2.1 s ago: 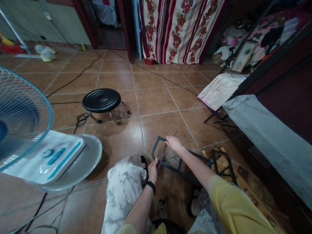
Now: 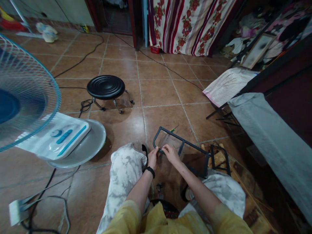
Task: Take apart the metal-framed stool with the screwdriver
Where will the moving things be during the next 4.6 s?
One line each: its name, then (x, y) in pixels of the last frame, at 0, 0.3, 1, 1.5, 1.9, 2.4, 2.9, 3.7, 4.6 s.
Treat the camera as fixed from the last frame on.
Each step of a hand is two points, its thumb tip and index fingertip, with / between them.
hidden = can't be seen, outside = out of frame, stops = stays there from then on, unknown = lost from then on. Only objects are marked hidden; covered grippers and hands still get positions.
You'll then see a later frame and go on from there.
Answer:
left hand: (158, 148)/(160, 148) (159, 148)/(160, 149) (157, 148)/(158, 149) (155, 151)/(157, 150) (159, 154)/(161, 149) stops

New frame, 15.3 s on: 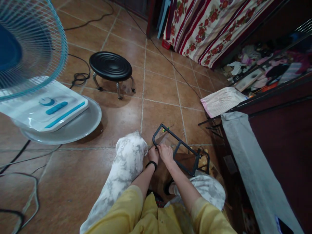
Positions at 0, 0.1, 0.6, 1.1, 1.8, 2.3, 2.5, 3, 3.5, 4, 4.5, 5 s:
left hand: (156, 149)/(158, 148) (157, 149)/(159, 148) (158, 149)/(158, 148) (154, 148)/(153, 141) (170, 137)/(170, 125) (170, 136)/(168, 130) (170, 135)/(168, 130) (170, 136)/(168, 131) (170, 136)/(168, 131) (170, 135)/(169, 131) (168, 137)/(166, 132) (167, 137)/(165, 132)
right hand: (159, 147)/(161, 148) (159, 148)/(160, 146) (164, 147)/(165, 145) (171, 157)/(168, 154) (178, 133)/(174, 134) (170, 133)/(168, 132) (169, 134)/(167, 133) (169, 134)/(166, 133) (168, 134)/(166, 133) (175, 134)/(173, 133) (173, 137)/(172, 137) (172, 133)/(170, 133)

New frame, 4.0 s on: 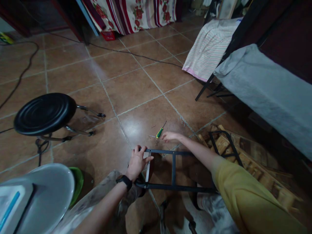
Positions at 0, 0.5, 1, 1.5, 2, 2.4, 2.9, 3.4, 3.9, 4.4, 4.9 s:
black metal stool frame: (174, 170) (175, 168) (174, 166) (171, 174) (169, 176) (170, 176) (170, 175) (170, 176) (168, 176) (169, 175) (166, 176)
left hand: (151, 156)/(148, 151) (152, 157)/(148, 151) (152, 158)/(147, 152) (150, 160)/(147, 152) (149, 162)/(146, 152) (151, 161)/(147, 151) (151, 161)/(147, 151) (151, 162)/(146, 150) (149, 162)/(145, 150) (147, 163)/(145, 152) (146, 164)/(142, 152)
right hand: (164, 141)/(162, 142) (169, 139)/(168, 140) (166, 136)/(164, 138) (153, 150)/(151, 149) (149, 152)/(147, 151) (148, 153)/(148, 152) (145, 154)/(149, 153) (144, 151)/(150, 151) (144, 151)/(149, 152) (146, 151)/(150, 152) (141, 153)/(147, 152)

